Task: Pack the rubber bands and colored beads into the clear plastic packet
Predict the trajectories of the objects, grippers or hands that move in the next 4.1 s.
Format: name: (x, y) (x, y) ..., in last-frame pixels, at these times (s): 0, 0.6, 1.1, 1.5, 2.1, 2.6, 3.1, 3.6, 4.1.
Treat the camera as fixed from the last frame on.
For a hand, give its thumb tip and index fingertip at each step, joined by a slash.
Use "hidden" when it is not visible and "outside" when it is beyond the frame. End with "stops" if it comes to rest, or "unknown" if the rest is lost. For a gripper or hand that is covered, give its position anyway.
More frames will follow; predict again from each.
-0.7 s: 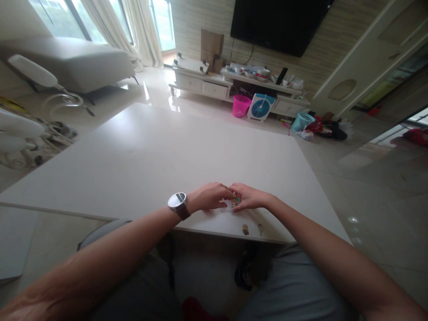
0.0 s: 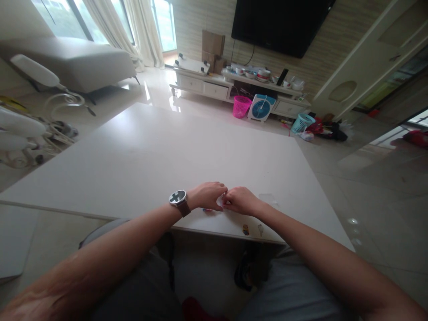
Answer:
small light pink bead piece: hidden hidden hidden (208, 204) (211, 207) (216, 203) (225, 203) (226, 207) hidden
left hand: (223, 209)/(223, 200) (222, 208)/(222, 199) (222, 209)/(224, 198) (208, 199)/(211, 201) (210, 212)/(214, 209) (214, 209)/(217, 208) (226, 206)/(226, 209) (224, 201)/(225, 200) (225, 212)/(225, 200)
right hand: (226, 206)/(228, 207) (230, 202)/(232, 204) (231, 205)/(231, 208) (232, 198)/(230, 191) (235, 211)/(233, 198) (236, 212)/(234, 200) (235, 211)/(234, 201) (236, 210)/(233, 200) (226, 207)/(227, 210)

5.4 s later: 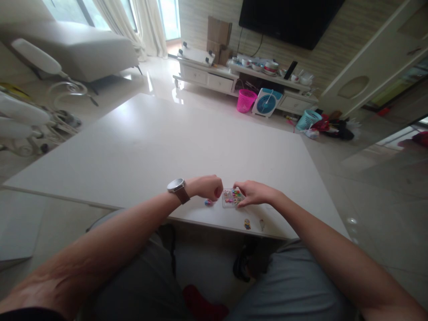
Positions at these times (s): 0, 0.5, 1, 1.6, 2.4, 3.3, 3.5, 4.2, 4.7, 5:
small magenta bead piece: (217, 196) (227, 198) stops
left hand: (214, 199)/(216, 200) (226, 201)/(227, 201) (228, 207)/(229, 192) stops
right hand: (239, 208)/(234, 192) (239, 208)/(234, 193) (236, 206)/(235, 208) stops

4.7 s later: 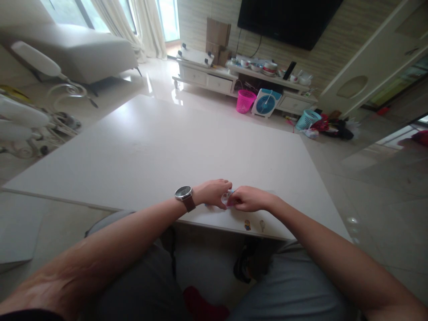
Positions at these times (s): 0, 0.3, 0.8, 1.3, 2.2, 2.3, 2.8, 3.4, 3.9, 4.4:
small blue bead piece: hidden hidden (206, 204) (206, 204) (218, 192) (224, 195) (226, 201) stops
left hand: (227, 208)/(228, 194) (227, 208)/(229, 194) (212, 191)/(214, 191) (204, 205)/(212, 204) (215, 197)/(218, 196) (221, 198)/(224, 198) (224, 204)/(227, 194) (230, 209)/(228, 195) stops

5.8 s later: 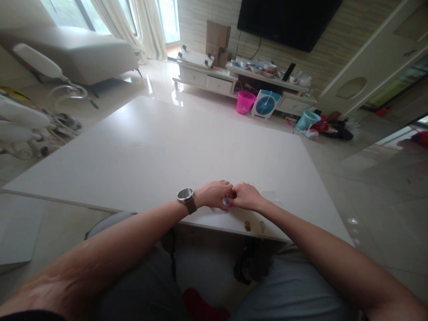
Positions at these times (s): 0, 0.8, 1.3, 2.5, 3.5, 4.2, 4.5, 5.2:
small pink bead piece: (211, 206) (211, 206) (211, 206) (211, 206) (222, 196) (226, 203) stops
left hand: (230, 209)/(228, 197) (226, 208)/(229, 195) (204, 199)/(211, 198) (215, 203)/(217, 200) (218, 198)/(220, 198) (221, 205)/(227, 190) stops
right hand: (230, 201)/(232, 201) (234, 195)/(237, 198) (236, 190)/(238, 191) (230, 203)/(224, 206) (232, 197)/(228, 197) (231, 203)/(228, 206) (231, 205)/(226, 207) (244, 194)/(238, 192)

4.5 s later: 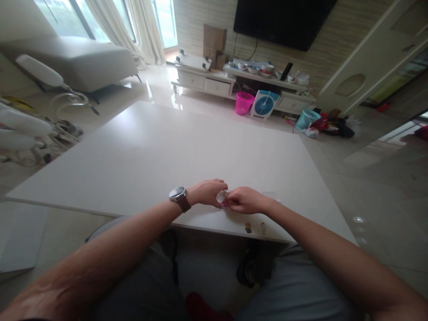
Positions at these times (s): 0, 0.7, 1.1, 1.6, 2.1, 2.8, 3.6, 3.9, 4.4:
clear plastic box of colored pieces: (225, 200) (231, 200) (230, 200) (231, 200) (234, 200) (234, 200) (232, 201) stops
clear plastic lid: (270, 195) (267, 197) (266, 197) (258, 197) (236, 201) (234, 198) stops
left hand: (223, 207)/(225, 196) (223, 206)/(226, 195) (223, 207)/(225, 195) (229, 208)/(239, 182) (234, 205)/(245, 187) (230, 208)/(230, 194) (226, 211)/(228, 196) stops
right hand: (231, 207)/(226, 209) (243, 195)/(238, 194) (272, 211)/(259, 197) (260, 203)/(255, 188) (247, 200)/(236, 184) (236, 207)/(231, 191) (233, 209)/(231, 197) (234, 210)/(231, 196) (233, 211)/(228, 194)

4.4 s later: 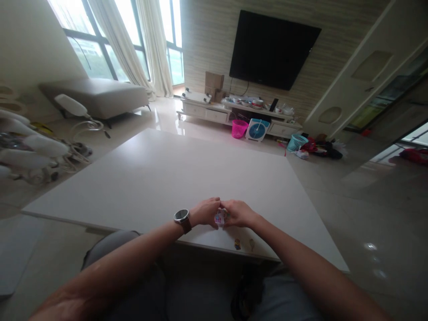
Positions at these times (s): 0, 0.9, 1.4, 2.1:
left hand: (218, 229)/(222, 212) (215, 226)/(216, 212) (211, 227)/(217, 207) (219, 217)/(219, 203)
right hand: (224, 227)/(220, 211) (224, 225)/(224, 212) (237, 226)/(236, 211) (224, 219)/(222, 207)

